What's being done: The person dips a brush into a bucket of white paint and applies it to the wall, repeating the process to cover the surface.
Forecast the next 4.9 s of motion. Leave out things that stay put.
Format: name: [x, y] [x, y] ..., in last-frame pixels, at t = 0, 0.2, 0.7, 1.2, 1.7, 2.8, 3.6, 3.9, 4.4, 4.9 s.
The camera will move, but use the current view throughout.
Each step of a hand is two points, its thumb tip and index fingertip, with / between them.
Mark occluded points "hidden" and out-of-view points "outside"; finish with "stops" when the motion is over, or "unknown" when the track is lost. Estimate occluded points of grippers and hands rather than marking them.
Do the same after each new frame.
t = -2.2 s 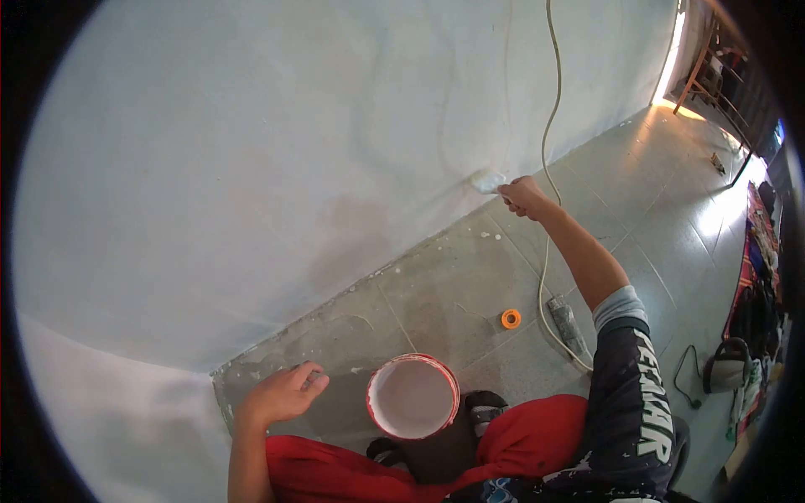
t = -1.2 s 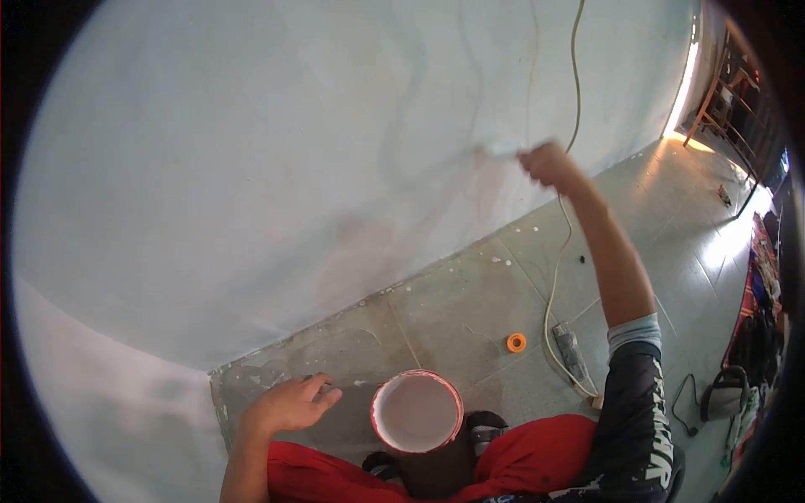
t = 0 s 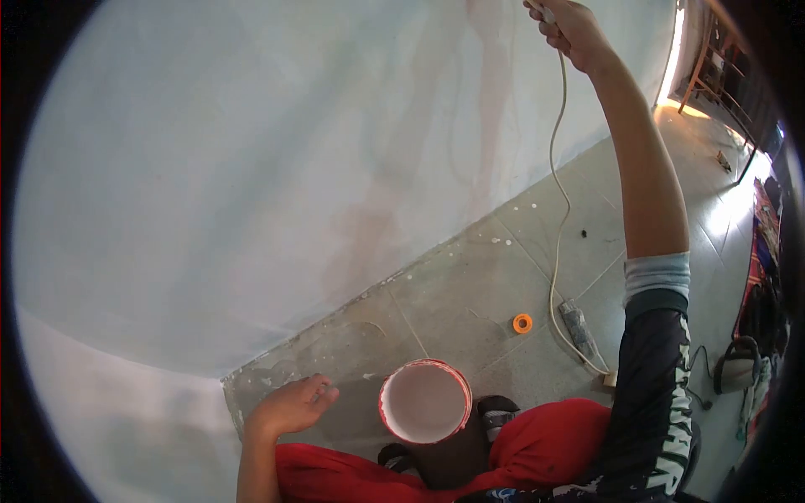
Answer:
white paintbrush: [543, 11] [500, 56] [459, 250] [415, 396] [415, 398] [414, 397] [408, 398] [408, 386] [404, 392] [411, 385]
right hand: outside/[529, 13] [512, 65]/[511, 77] [474, 244]/[482, 248] [444, 396]/[429, 392] [436, 402]/[425, 397] [423, 404]/[433, 408] [428, 401]/[428, 395] [433, 403]/[415, 391] [436, 411]/[419, 397] [434, 396]/[422, 375]

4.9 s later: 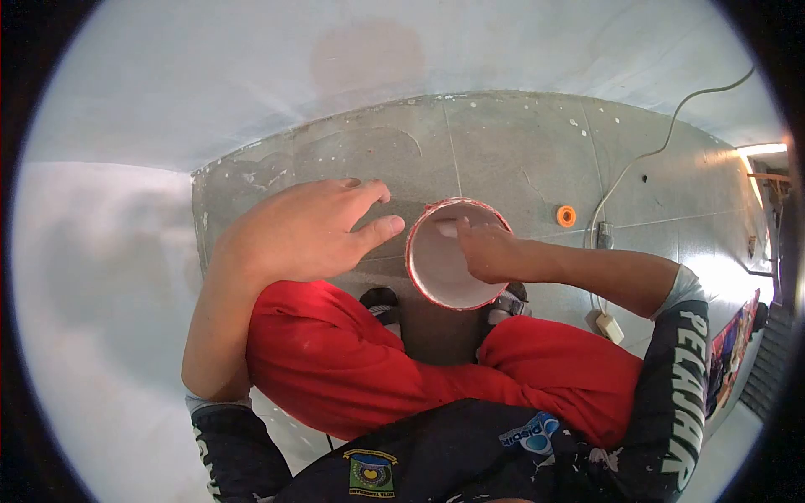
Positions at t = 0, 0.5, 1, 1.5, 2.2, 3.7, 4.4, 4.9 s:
white paintbrush: [453, 229] [456, 219] [446, 268] [447, 262] [458, 257] [479, 281] [532, 229] [528, 150]
right hand: [479, 253]/[469, 222] [480, 249]/[468, 232] [469, 271]/[470, 266] [475, 261]/[474, 261] [487, 252]/[485, 248] [494, 258]/[488, 255] [569, 217]/[555, 229] [563, 168]/[542, 195]

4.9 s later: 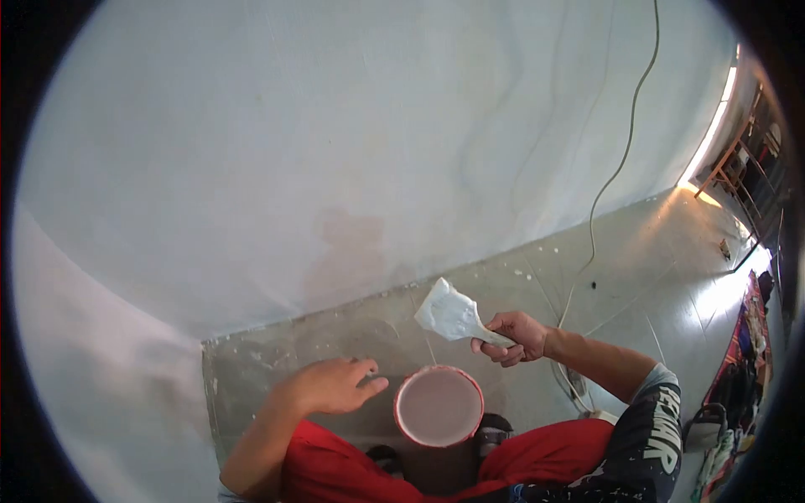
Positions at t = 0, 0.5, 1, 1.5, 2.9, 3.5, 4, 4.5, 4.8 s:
white paintbrush: [462, 321] [482, 264] [545, 27] outside [350, 247] [242, 85] [270, 154] [255, 115] [329, 284]
left hand: [383, 380]/[369, 368] [384, 384]/[370, 370] [421, 387]/[404, 375] [430, 397]/[419, 378] [397, 421]/[386, 396] [393, 419]/[383, 399] [393, 428]/[381, 410] [395, 426]/[380, 409] [401, 428]/[389, 407]
right hand: [489, 324]/[478, 348] [502, 279]/[494, 288] [581, 50]/[569, 60] [348, 13]/outside [363, 251]/[366, 245] [257, 117]/[264, 103] [282, 148]/[292, 147] [268, 157]/[274, 131] [339, 281]/[344, 279]

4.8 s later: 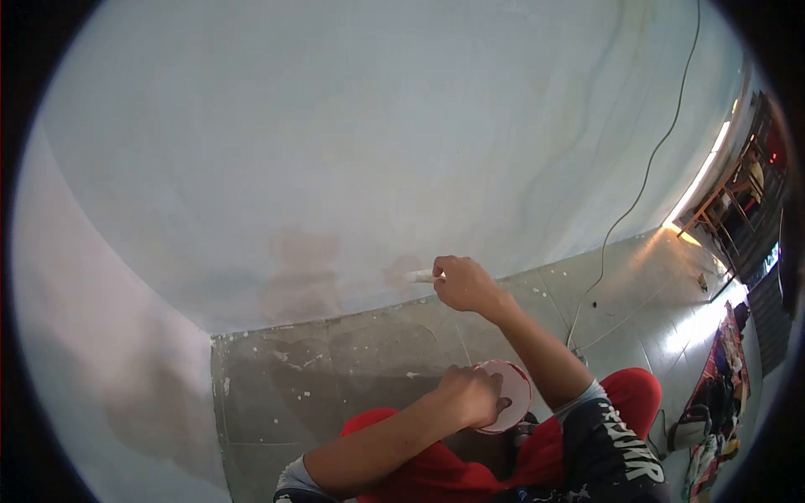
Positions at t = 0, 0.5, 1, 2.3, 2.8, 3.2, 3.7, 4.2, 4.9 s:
white paintbrush: [426, 277] [494, 266] [608, 208] [591, 184] [592, 187] [592, 190] [594, 194] [621, 146] [613, 205]
left hand: [507, 398]/[485, 386] [519, 394]/[494, 386] [524, 370]/[495, 364] [500, 408]/[471, 425] unknown
right hand: [440, 274]/[441, 274] [509, 262]/[506, 255] [626, 217]/[619, 214] [601, 194]/[595, 195] unknown

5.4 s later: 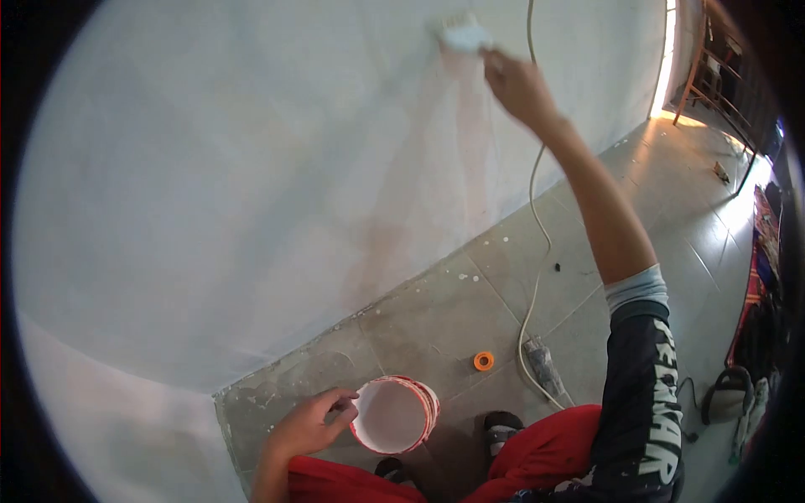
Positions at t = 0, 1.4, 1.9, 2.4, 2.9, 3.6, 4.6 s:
white paintbrush: [473, 40] [479, 129] [468, 86] [436, 276] [365, 391] [387, 414] [373, 412]
left hand: [357, 410]/[355, 394] [329, 423]/[325, 401] [329, 418]/[324, 398] [317, 413]/[311, 395] [307, 422]/[301, 406] [304, 429]/[298, 411] unknown
right hand: [487, 67]/[483, 54] [494, 125]/[494, 117] [481, 110]/[484, 103] [454, 276]/[456, 277] [375, 379]/[385, 385] [402, 417]/[394, 414] [402, 417]/[383, 407]

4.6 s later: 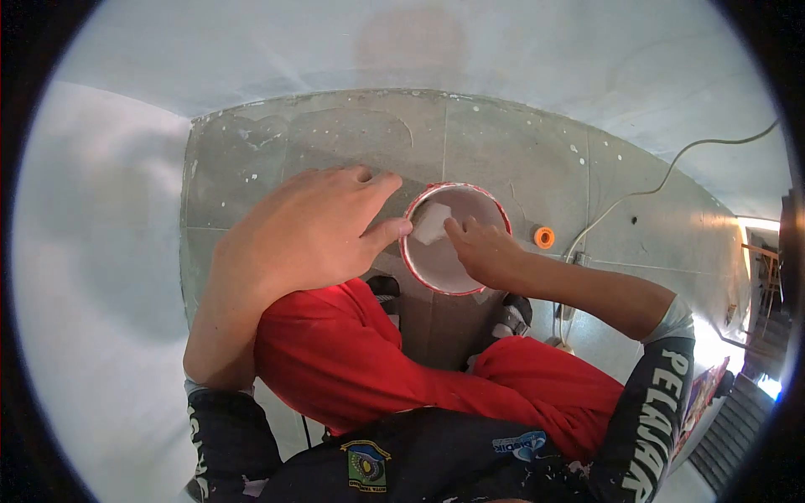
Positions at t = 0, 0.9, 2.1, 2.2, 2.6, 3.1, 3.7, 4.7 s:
white paintbrush: [436, 223] [435, 226] [518, 251] [516, 240] [528, 226] [665, 108] [632, 138] [646, 130]
right hand: [469, 250]/[456, 225] [457, 246]/[443, 227] [548, 245]/[541, 268] [548, 243]/[545, 267] [556, 232]/[554, 258] [670, 140]/[655, 139] [634, 151]/[627, 158] [648, 140]/[642, 148]

